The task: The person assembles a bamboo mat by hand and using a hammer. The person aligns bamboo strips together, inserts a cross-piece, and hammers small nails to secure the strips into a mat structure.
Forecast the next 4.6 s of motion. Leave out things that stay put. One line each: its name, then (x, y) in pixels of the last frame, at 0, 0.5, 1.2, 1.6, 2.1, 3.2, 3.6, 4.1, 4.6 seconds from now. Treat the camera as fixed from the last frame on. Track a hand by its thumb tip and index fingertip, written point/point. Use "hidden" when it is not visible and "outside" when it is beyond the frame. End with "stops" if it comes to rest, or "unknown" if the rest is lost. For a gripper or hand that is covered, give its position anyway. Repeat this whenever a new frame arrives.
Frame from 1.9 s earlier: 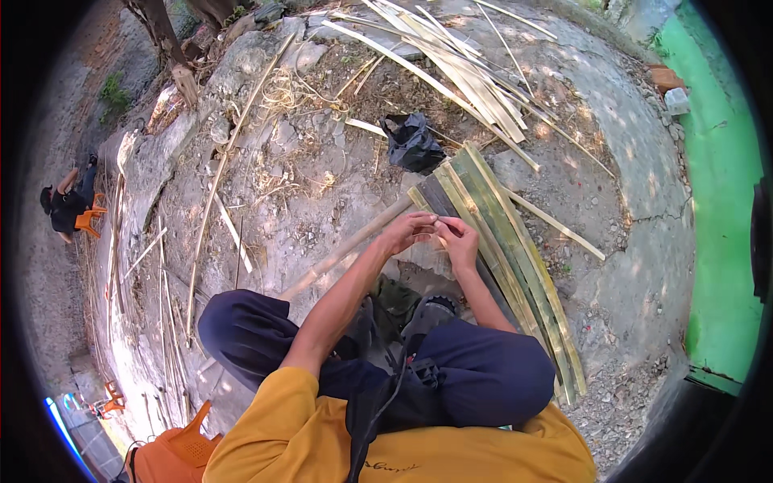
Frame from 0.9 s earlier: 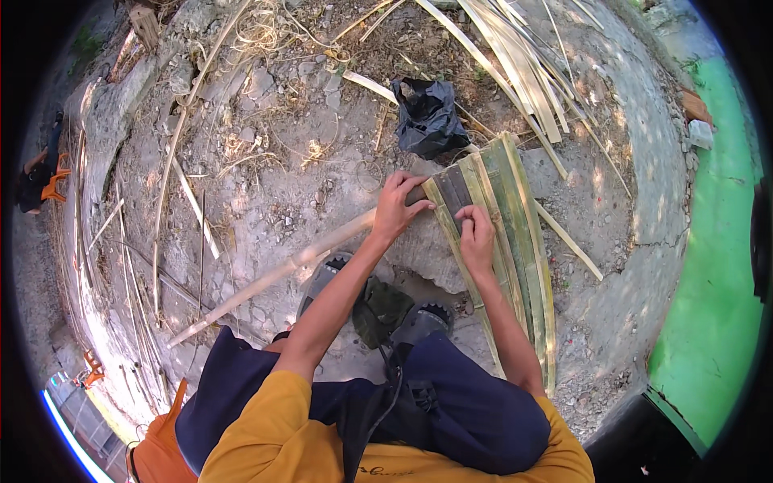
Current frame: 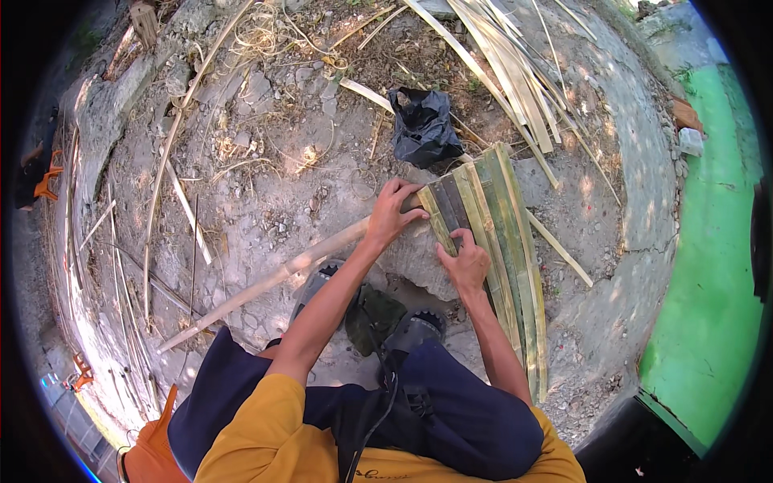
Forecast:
small nail: hidden hidden (445, 181) (432, 191) (430, 194) (425, 194) (424, 195) (429, 196) (427, 189)
yellow-green bamboo strip: (464, 268) (466, 271) (461, 282) (460, 279) (460, 280) (468, 288) stops
left hand: (427, 213)/(420, 182) (429, 210)/(421, 181) (431, 207)/(419, 182) (431, 208)/(419, 183) (431, 208)/(418, 183) (423, 196)/(424, 183) stops
right hand: (439, 244)/(456, 233) (439, 242)/(455, 232) (454, 193)/(452, 183) (437, 192)/(436, 185) (435, 194)/(436, 188) (430, 197)/(431, 192) (430, 197)/(431, 192) (435, 196)/(438, 191) (436, 197)/(437, 185)

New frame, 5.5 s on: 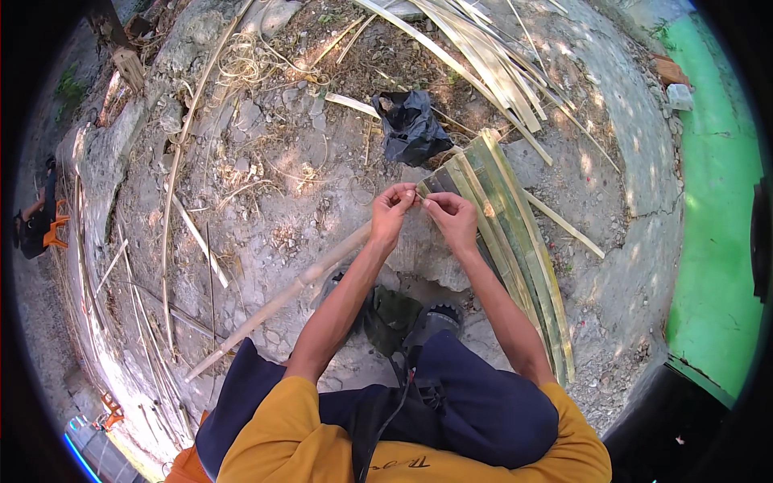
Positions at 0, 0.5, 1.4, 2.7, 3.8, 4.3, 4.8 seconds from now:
hammer with teal grip: hidden hidden hidden hidden (475, 384) (512, 381) (518, 233)
small nail: (419, 196) (420, 192) (424, 190) (424, 196) (406, 186) (420, 193) (431, 193)
yellow-green bamboo strip: (425, 191) (425, 191) (472, 275) (478, 281) (432, 217) stops
left hand: (412, 187)/(414, 181) (411, 186)/(415, 180) (426, 198)/(418, 179) (424, 191)/(421, 187) (410, 180)/(403, 179) (423, 184)/(416, 182) (429, 188)/(422, 184)
right hand: (425, 200)/(427, 194) (427, 193)/(426, 187) (430, 186)/(430, 182) (436, 195)/(439, 180) (477, 396)/(488, 390) (505, 385)/(508, 375) (512, 251)/(539, 216)

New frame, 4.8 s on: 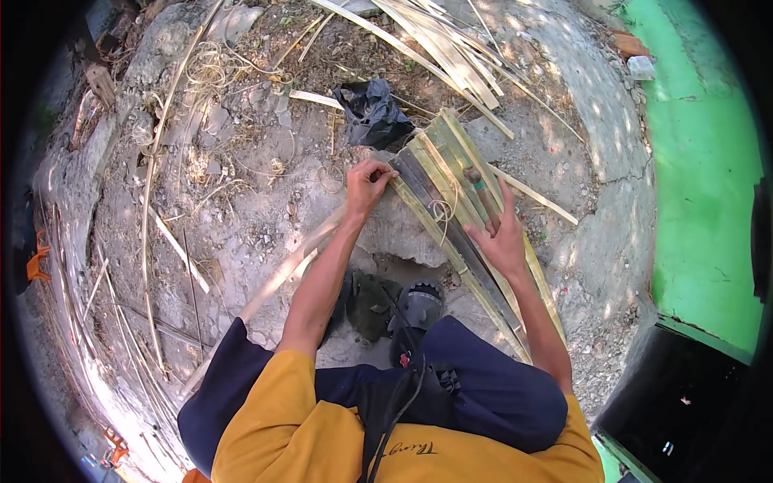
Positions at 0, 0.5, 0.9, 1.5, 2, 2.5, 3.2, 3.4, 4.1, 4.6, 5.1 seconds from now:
hammer with teal grip: (484, 199) (447, 202) (410, 193) (410, 194) (408, 192) (416, 192) (412, 193) (411, 193) (416, 187) (412, 194) (416, 185)
right hand: (481, 217)/(504, 182) (451, 204)/(447, 205) (411, 199)/(412, 194) (409, 199)/(413, 198) (410, 198)/(413, 196) (413, 196)/(417, 198) (410, 200)/(415, 200) (413, 198)/(417, 199) (411, 196)/(416, 196) (409, 200)/(416, 201) (413, 195)/(417, 194)

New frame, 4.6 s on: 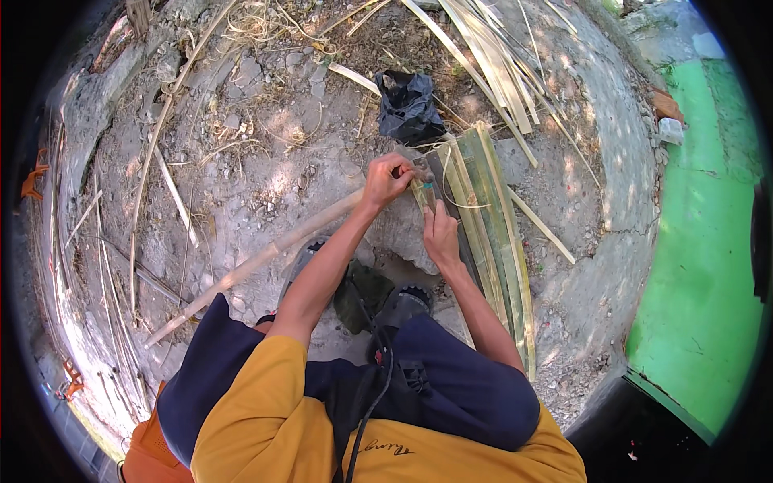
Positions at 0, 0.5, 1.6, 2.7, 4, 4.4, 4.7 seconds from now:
hammer with teal grip: (430, 198) (437, 191) (436, 197) (429, 199) (432, 198) (464, 197) (448, 193)
left hand: (412, 168)/(408, 166) (415, 169)/(408, 167) (417, 171)/(411, 164) (418, 180)/(407, 159) (421, 180)/(407, 158) (422, 181)/(412, 144) (422, 181)/(408, 138)
right hand: (426, 204)/(432, 206) (432, 201)/(436, 200) (430, 203)/(434, 206) (428, 203)/(432, 205) (425, 202)/(427, 206) (459, 202)/(464, 201) (446, 200)/(450, 196)

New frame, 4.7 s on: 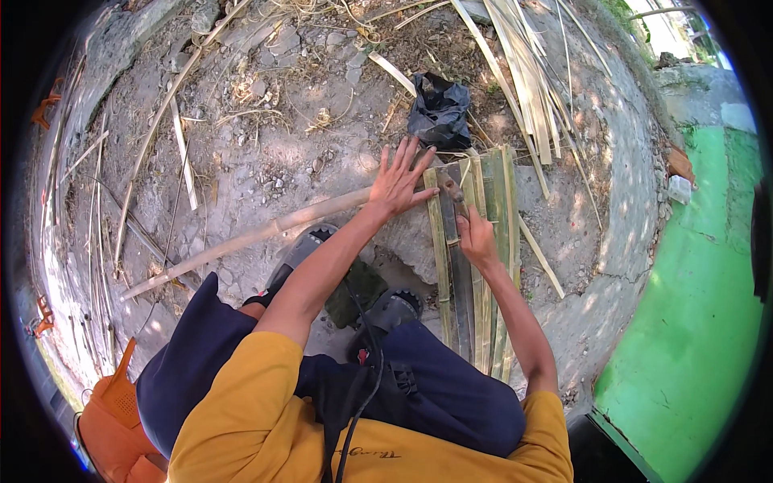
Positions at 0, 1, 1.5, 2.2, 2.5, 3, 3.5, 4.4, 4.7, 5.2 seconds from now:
hammer with teal grip: (460, 205) (471, 199) (484, 234) (496, 264) (488, 266) (473, 265) (469, 262) (422, 201) stops
yellow-green bamboo strip: (441, 263) (441, 263) (441, 263) (424, 284) (413, 290) (413, 282) (406, 271) stops
round bamboo pole: (268, 231) (268, 231) (259, 236) (276, 232) (271, 239) (251, 244) stops
left hand: (436, 188)/(432, 143) (434, 191)/(402, 157) (424, 191)/(387, 161) (397, 192)/(357, 176) (395, 195)/(355, 181) (403, 185)/(364, 171) (410, 193)/(375, 157) (416, 194)/(371, 169) stops
right hand: (457, 212)/(461, 209) (471, 205)/(477, 204) (482, 239)/(482, 242) (490, 267)/(489, 267) (484, 272)/(485, 275) (470, 271)/(473, 276) (467, 272)/(471, 279) (427, 210)/(431, 202) stops

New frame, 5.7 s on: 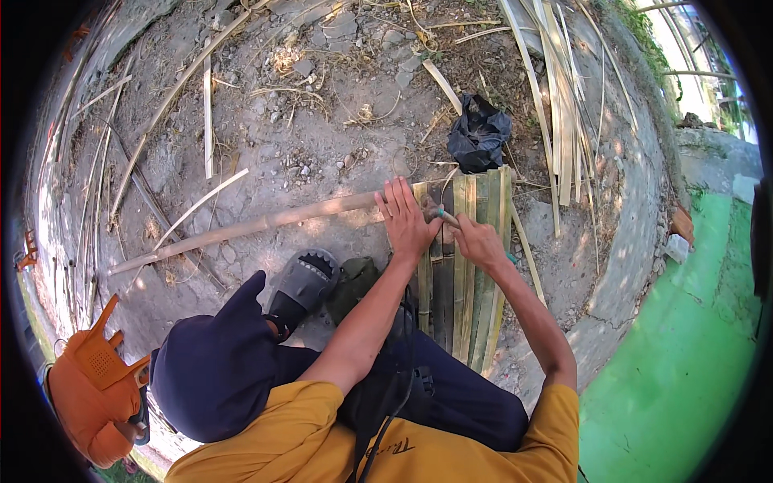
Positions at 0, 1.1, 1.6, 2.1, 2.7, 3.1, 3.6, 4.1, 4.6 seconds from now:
hammer with teal grip: (449, 219) (461, 218) (503, 215) (508, 251) (450, 211) (409, 227) (405, 224) (404, 220) (406, 217)
round bamboo pole: (262, 223) (262, 223) (262, 223) (388, 193) (390, 194) (392, 198) (390, 198) (394, 195) (396, 193)
left hand: (442, 208)/(402, 177) (444, 206)/(404, 176) (386, 201)/(389, 156) (382, 208)/(376, 187) (383, 205)/(371, 192) stops
right hand: (454, 232)/(459, 223) (462, 229)/(464, 225) (502, 204)/(488, 197) (511, 247)/(496, 239) (440, 210)/(435, 209) (400, 228)/(407, 225) (394, 225)/(397, 227) (396, 224)/(402, 225) (397, 220)/(402, 222)

